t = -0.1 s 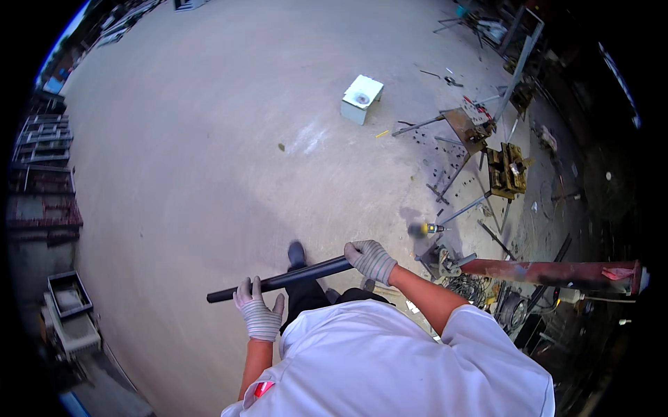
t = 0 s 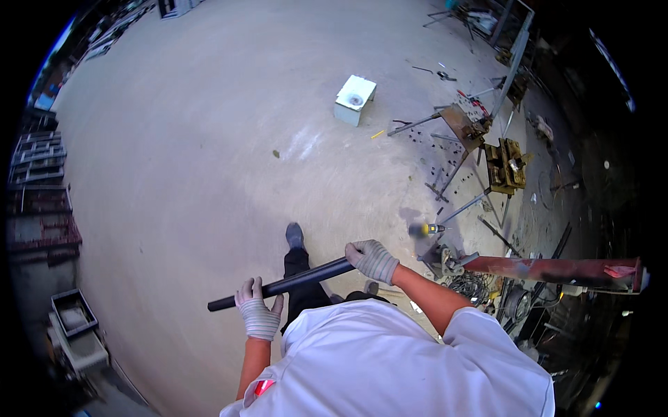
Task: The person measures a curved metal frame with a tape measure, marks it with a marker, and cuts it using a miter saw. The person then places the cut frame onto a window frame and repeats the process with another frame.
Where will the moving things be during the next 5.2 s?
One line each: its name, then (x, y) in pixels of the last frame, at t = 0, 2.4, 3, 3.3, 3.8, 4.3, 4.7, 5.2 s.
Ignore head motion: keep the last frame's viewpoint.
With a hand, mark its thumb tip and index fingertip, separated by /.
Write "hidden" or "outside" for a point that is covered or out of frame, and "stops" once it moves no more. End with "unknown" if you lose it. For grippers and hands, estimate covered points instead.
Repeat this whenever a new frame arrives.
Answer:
long black metal frame bar: (286, 285) (408, 99) (410, 115) (415, 119) (418, 106) (447, 89) (454, 106) (454, 105)
short black grooved frame bar: (310, 277) (416, 101) stops
left hand: (278, 297)/(258, 278) (397, 87)/(394, 86) (388, 98)/(386, 97) (386, 98)/(384, 97) (399, 88)/(396, 90) (435, 81)/(437, 79) (443, 95)/(447, 94) (441, 95)/(446, 95)
right hand: (345, 248)/(352, 261) (493, 73)/(489, 79) (435, 86)/(431, 92) (440, 83)/(437, 88) unknown

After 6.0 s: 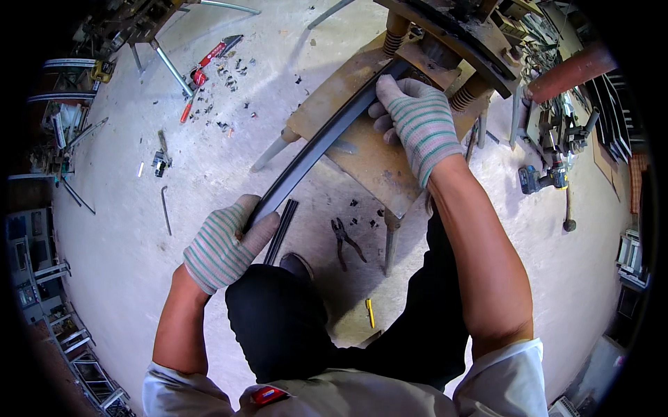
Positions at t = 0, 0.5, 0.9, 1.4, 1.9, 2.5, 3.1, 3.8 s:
long black metal frame bar: (305, 162) (317, 171) (317, 182) (325, 198) (331, 198) (336, 194) (334, 197) (315, 169)
left hand: (275, 218)/(262, 216) (288, 232)/(273, 234) (293, 239)/(279, 240) (309, 255)/(289, 257) (313, 259)/(294, 258) (320, 263)/(296, 265) (317, 262)/(294, 264) (281, 226)/(265, 225)
right hand: (383, 76)/(375, 98) (390, 81)/(384, 103) (393, 82)/(388, 104) (395, 83)/(395, 104) (396, 83)/(396, 106) (377, 94)/(382, 119) (375, 95)/(377, 114) (368, 91)/(371, 111)

